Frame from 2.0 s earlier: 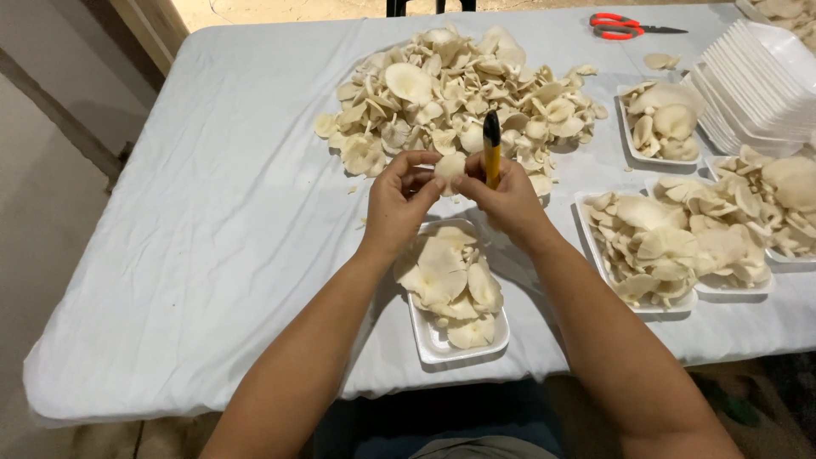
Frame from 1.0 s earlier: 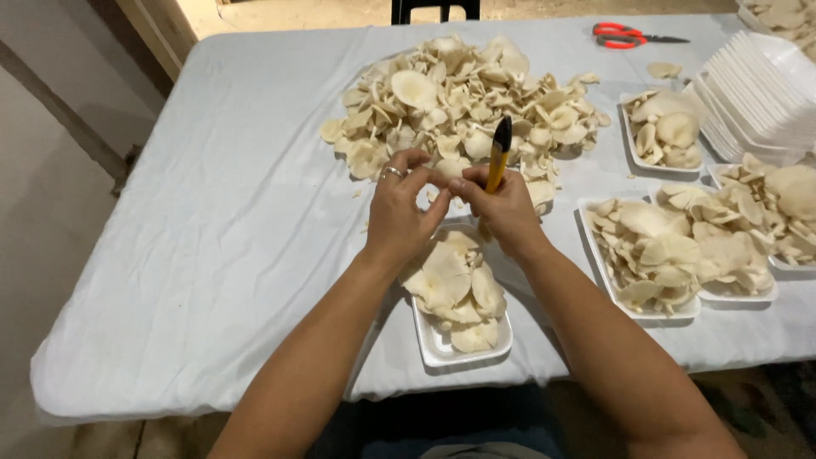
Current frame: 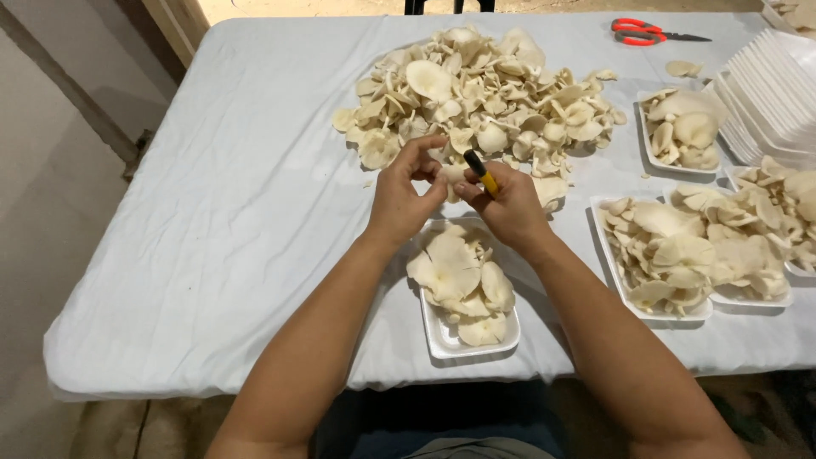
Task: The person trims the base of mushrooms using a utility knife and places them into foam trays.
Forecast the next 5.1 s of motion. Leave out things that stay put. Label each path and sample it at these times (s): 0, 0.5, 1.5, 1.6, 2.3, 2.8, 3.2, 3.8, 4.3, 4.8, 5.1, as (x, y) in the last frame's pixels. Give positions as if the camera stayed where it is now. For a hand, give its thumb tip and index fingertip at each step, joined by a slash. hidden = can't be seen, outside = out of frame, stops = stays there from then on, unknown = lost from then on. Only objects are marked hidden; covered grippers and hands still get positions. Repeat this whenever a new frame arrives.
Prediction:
yellow brush with black tip: (490, 182) (497, 174) (492, 182) (490, 184) (501, 173) (485, 188) (504, 171) (502, 174) (504, 174) (502, 175) (509, 171)
small round oyster mushroom: (454, 181) (454, 179) (449, 188) (448, 189) (455, 181) (448, 197) (459, 181) (456, 181) (452, 184) (449, 186) (456, 189)
left hand: (443, 180)/(444, 141) (432, 167)/(445, 171) (441, 185)/(442, 186) (440, 185)/(440, 188) (444, 182)/(441, 157) (438, 197)/(449, 169) (430, 176)/(448, 183) (442, 166)/(450, 183) (435, 152)/(442, 186) (436, 160)/(443, 187) (467, 188)/(450, 195)
right hand: (454, 188)/(462, 182) (458, 183)/(461, 182) (451, 193)/(454, 192) (450, 195)/(452, 194) (455, 184)/(460, 184) (451, 206)/(453, 204) (461, 184)/(467, 186) (458, 186)/(464, 185) (459, 193)/(463, 195) (454, 197)/(457, 190) (463, 183)/(471, 175)

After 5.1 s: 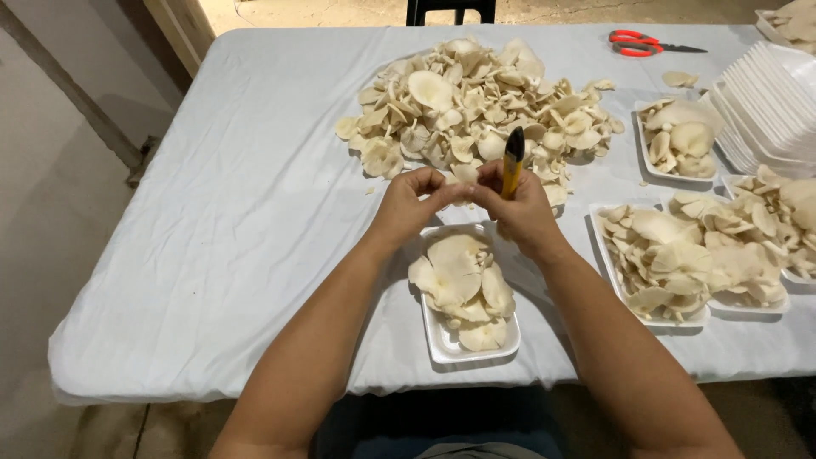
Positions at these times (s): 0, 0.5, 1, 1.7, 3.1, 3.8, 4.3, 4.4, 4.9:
yellow brush with black tip: (510, 177) (514, 175) (492, 212) (554, 158) (505, 121) (520, 145) (487, 178) (485, 181) (498, 176)
small round oyster mushroom: (458, 195) (470, 212) (474, 249) hidden hidden hidden hidden hidden hidden
broad cream oyster mushroom: (555, 195) (555, 195) (555, 195) (530, 200) (551, 198) stops
left hand: (469, 194)/(452, 201) (428, 178)/(438, 187) (439, 261)/(437, 253) (421, 178)/(436, 173) (423, 186)/(413, 181) (443, 198)/(444, 167) (431, 185)/(424, 154) (426, 186)/(424, 160) (420, 190)/(424, 162)
right hand: (464, 189)/(472, 181) (477, 206)/(476, 188) (470, 246)/(462, 244) (536, 183)/(531, 178) (502, 146)/(503, 128) (488, 157)/(474, 153) (450, 165)/(442, 157) (450, 170)/(441, 165) (459, 164)/(447, 168)

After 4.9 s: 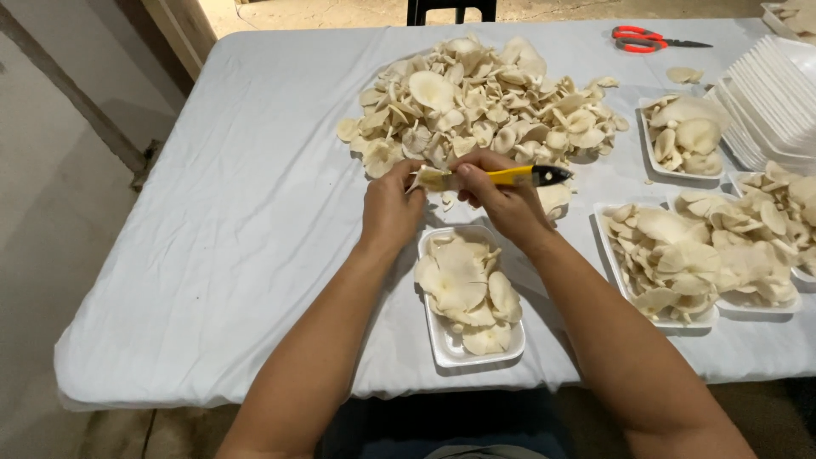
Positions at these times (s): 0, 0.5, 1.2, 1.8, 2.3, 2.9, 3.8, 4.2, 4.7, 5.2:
yellow brush with black tip: (500, 177) (514, 168) (499, 166) (496, 165) (484, 176) (478, 178) (481, 177) (481, 175) (496, 168) (494, 167)
fan-shaped oyster mushroom with stem: (420, 181) (418, 176) (443, 183) (442, 187) (448, 199) (446, 202) (448, 202) (446, 203) (452, 198) (451, 198)
left hand: (421, 191)/(425, 163) (420, 194)/(420, 161) (449, 171)/(439, 169) (420, 153)/(441, 164) (434, 196)/(432, 193) (429, 199)/(425, 200) (426, 197)/(428, 198) (426, 193)/(428, 195) (396, 167)/(396, 188) (435, 188)/(436, 182)
right hand: (460, 165)/(448, 169) (482, 143)/(472, 126) (446, 181)/(469, 130) (453, 181)/(472, 130) (454, 186)/(459, 138) (449, 191)/(451, 144) (450, 191)/(454, 144) (452, 191)/(456, 143) (460, 188)/(469, 137) (458, 188)/(469, 138)

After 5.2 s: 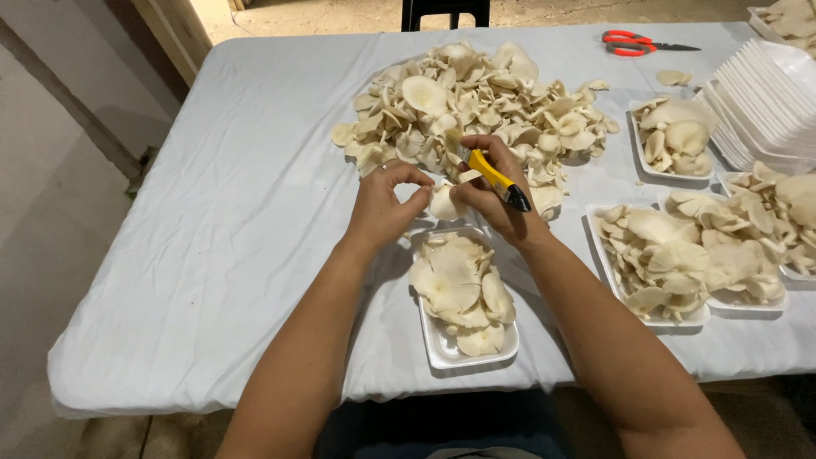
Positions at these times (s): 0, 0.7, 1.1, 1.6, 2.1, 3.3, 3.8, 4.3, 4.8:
yellow brush with black tip: (487, 171) (492, 166) (502, 161) (496, 163) (476, 178) (486, 169) stops
fan-shaped oyster mushroom with stem: (445, 201) (448, 194) (452, 185) (446, 179) (438, 195) (449, 194) (429, 191) stops
left hand: (429, 192)/(430, 185) (389, 170)/(395, 189) (417, 170)/(404, 146) (443, 196)/(434, 159) (444, 193)/(446, 161) (445, 192)/(438, 176) (423, 177)/(423, 156) (414, 178)/(418, 155) (423, 177)/(420, 155)
right hand: (452, 191)/(462, 142) (456, 186)/(471, 135) (462, 174)/(485, 128) (451, 181)/(478, 125) (439, 194)/(450, 133) (450, 183)/(469, 128) (453, 174)/(444, 169) stops

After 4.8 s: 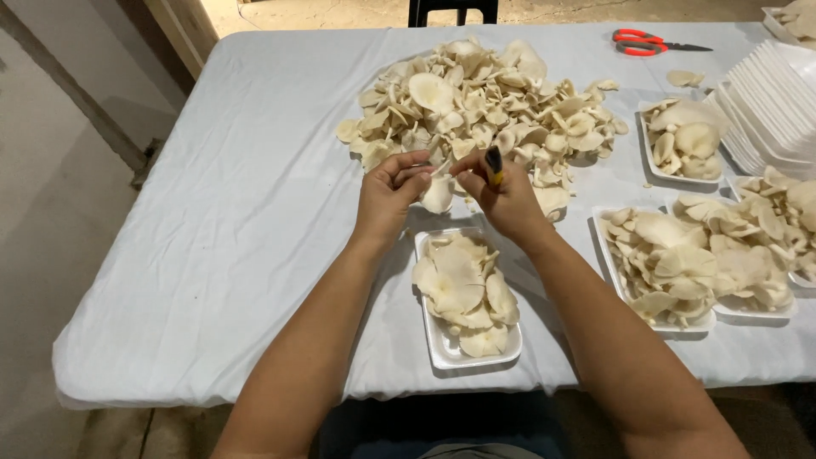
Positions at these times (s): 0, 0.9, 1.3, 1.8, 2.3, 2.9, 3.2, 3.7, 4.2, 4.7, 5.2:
yellow brush with black tip: (495, 175) (484, 183) (484, 181) (491, 173) (481, 185) (489, 175) (484, 179) stops
right hand: (459, 179)/(453, 172) (448, 188)/(442, 178) (447, 187)/(441, 175) (451, 186)/(453, 170) (447, 183)/(444, 179) (450, 185)/(445, 175) (447, 183)/(441, 171) (450, 186)/(446, 174) (454, 175)/(449, 171) (447, 195)/(446, 182) (445, 196)/(444, 182)

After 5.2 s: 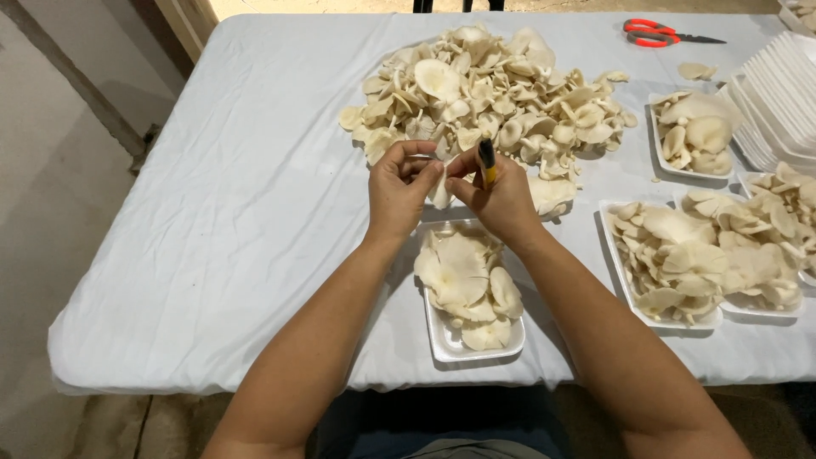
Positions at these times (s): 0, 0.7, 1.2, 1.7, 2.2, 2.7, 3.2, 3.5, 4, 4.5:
yellow brush with black tip: (488, 172) (505, 159) (512, 155) (512, 155) (499, 168) (497, 167) (490, 169) (485, 174) (484, 174) (492, 162)
fan-shaped oyster mushroom with stem: (441, 189) (440, 187) (457, 171) (460, 174) (456, 178) (453, 174) (451, 177) stops
left hand: (442, 167)/(434, 148) (441, 166)/(433, 148) (450, 162)/(440, 146) (450, 170)/(449, 163) (446, 169)/(447, 165) (449, 165)/(447, 159) (445, 166)/(444, 164) (441, 167)/(439, 166) (442, 162)/(438, 168) (407, 146)/(421, 159)
right hand: (448, 187)/(448, 173) (467, 158)/(466, 159) (458, 167)/(468, 157) (458, 165)/(459, 161) (454, 169)/(453, 160) (456, 175)/(455, 160) (448, 174)/(445, 162) (449, 170)/(445, 160) (453, 171)/(447, 162) (462, 172)/(453, 165)

